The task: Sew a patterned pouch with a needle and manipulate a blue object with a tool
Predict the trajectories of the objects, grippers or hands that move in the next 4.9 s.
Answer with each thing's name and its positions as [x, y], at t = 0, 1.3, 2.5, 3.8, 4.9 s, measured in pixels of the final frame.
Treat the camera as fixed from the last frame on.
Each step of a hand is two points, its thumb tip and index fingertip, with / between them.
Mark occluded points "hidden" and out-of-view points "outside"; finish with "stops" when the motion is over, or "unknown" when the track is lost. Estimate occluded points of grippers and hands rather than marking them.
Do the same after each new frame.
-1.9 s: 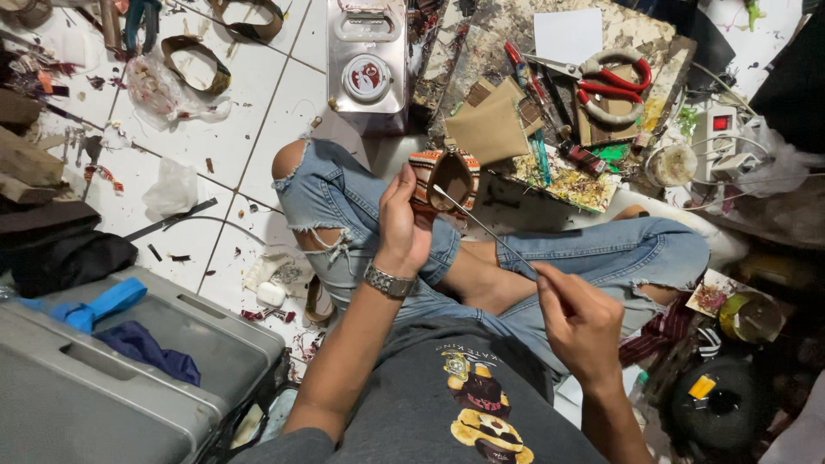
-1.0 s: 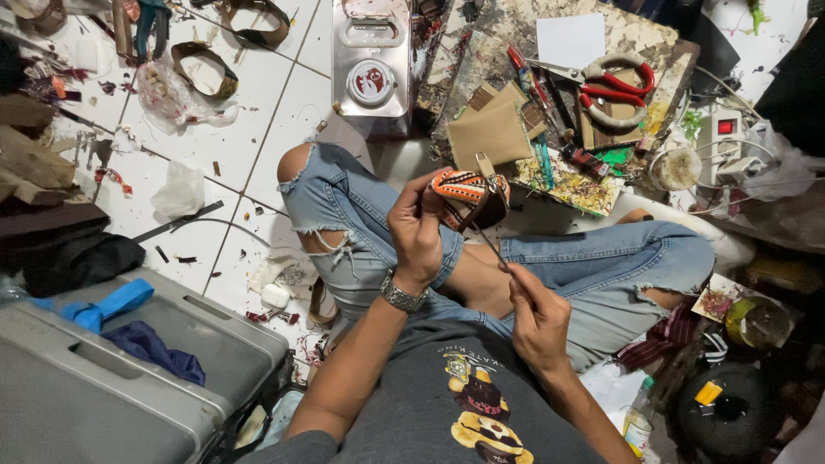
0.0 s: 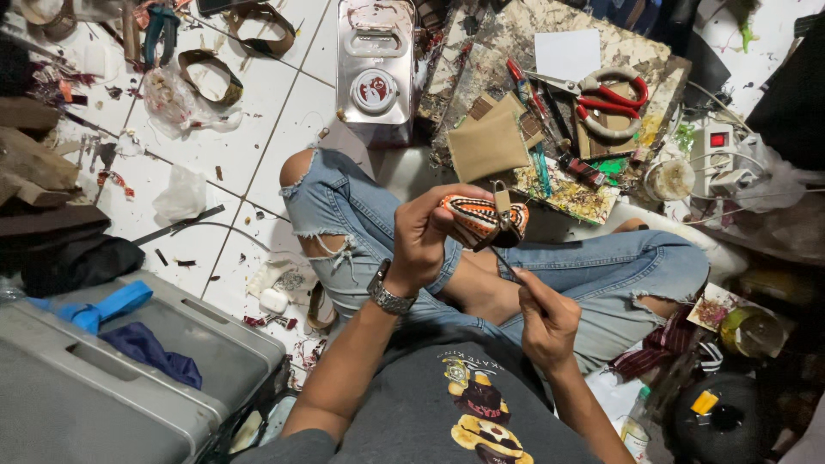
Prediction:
orange patterned pouch: [485, 220] [492, 233] [501, 253] [481, 236] [485, 242]
thin metal rod tool: [504, 262] [510, 266] [519, 283] [509, 270] [517, 269]
left hand: [445, 211]/[484, 193] [467, 216]/[498, 204] [467, 232]/[510, 239] [432, 217]/[469, 217] [447, 217]/[486, 222]

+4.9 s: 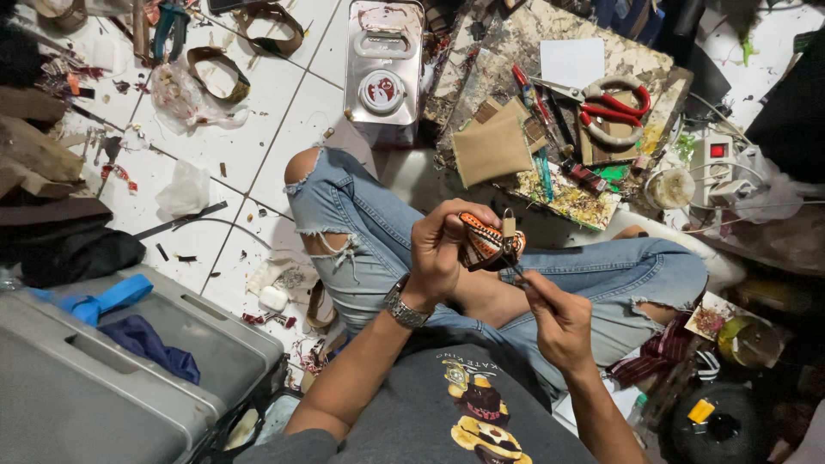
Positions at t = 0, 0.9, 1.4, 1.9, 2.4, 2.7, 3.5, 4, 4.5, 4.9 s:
orange patterned pouch: [490, 242] [465, 199] [447, 246] [482, 244] [503, 263] [506, 259] [502, 259] [504, 255] [508, 270] [510, 262]
thin metal rod tool: [518, 272] [504, 251] [490, 274] [519, 279] [539, 289] [540, 292] [540, 293] [534, 289] [542, 299] [544, 292]
left hand: [454, 217]/[491, 222] [422, 178]/[450, 171] [448, 180]/[465, 149] [469, 209]/[489, 203] [478, 229]/[497, 235] [482, 235]/[519, 226] [488, 233]/[512, 220] [479, 230]/[501, 220] [498, 250]/[511, 247] [479, 239]/[517, 231]
right hand: [529, 288]/[520, 277] [530, 283]/[519, 269] [518, 291]/[508, 281] [529, 292]/[516, 285] [543, 293]/[542, 285] [543, 295]/[536, 285] [537, 299]/[533, 288] [537, 302]/[532, 289] [536, 297]/[532, 291] [541, 292]/[536, 282]

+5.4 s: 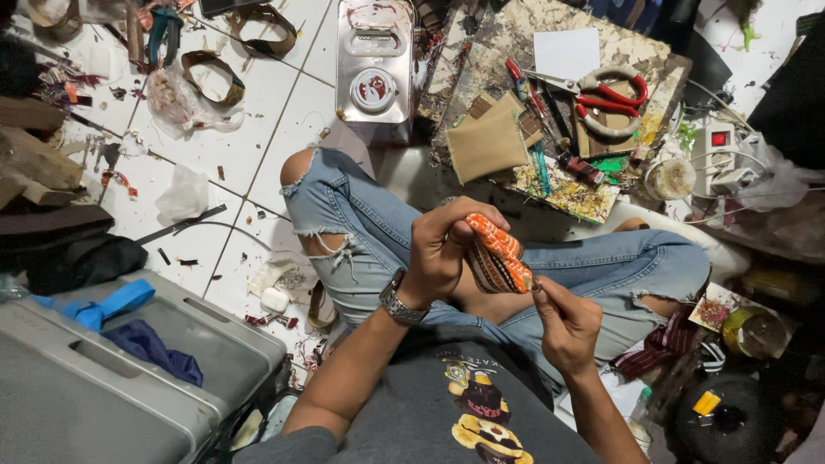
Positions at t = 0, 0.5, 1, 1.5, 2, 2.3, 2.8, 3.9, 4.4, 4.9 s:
orange patterned pouch: [496, 255] [499, 273] [488, 260] [486, 256] [495, 257] [488, 259] [488, 258] [484, 257] [489, 259] [480, 265]
left hand: [468, 227]/[505, 223] [469, 241]/[509, 249] [469, 238]/[493, 229] [484, 229]/[498, 226] [476, 231]/[505, 221] [473, 228]/[498, 225] [479, 228]/[501, 224] [471, 224]/[490, 221] [476, 217]/[497, 221] [465, 223]/[489, 230]
right hand: [535, 288]/[529, 280] [533, 291]/[530, 280] [534, 290]/[526, 281] [535, 288]/[525, 280] [529, 287]/[518, 293] [528, 281]/[516, 277] [532, 284]/[520, 279] [526, 287]/[516, 275] [521, 291]/[506, 284] [531, 287]/[522, 280]

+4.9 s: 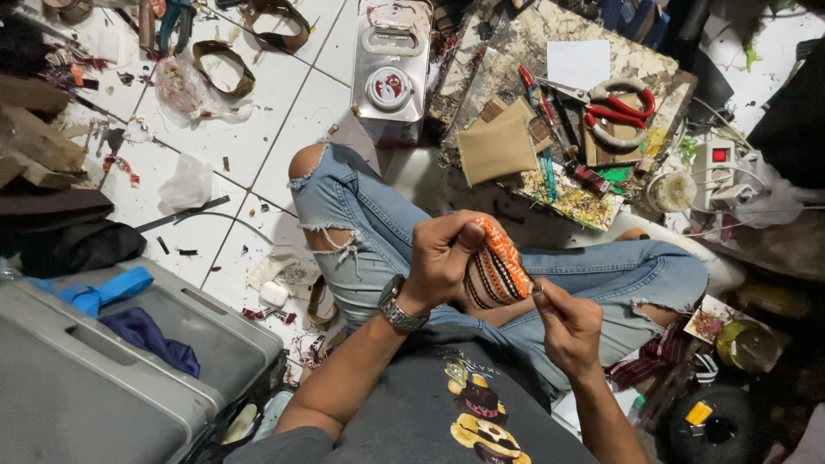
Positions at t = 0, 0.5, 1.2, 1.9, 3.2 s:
orange patterned pouch: [495, 264] [461, 232] [484, 220] [470, 211] [471, 247]
thin metal rod tool: [535, 289] [507, 275] [526, 262] [502, 251] [511, 267]
left hand: [483, 222]/[505, 230] [441, 184]/[468, 197] [467, 205]/[486, 173] [467, 188]/[482, 167] [482, 222]/[492, 233]
right hand: [538, 291]/[529, 284] [522, 291]/[512, 281] [539, 280]/[523, 276] [520, 279]/[503, 273] [532, 290]/[519, 286]

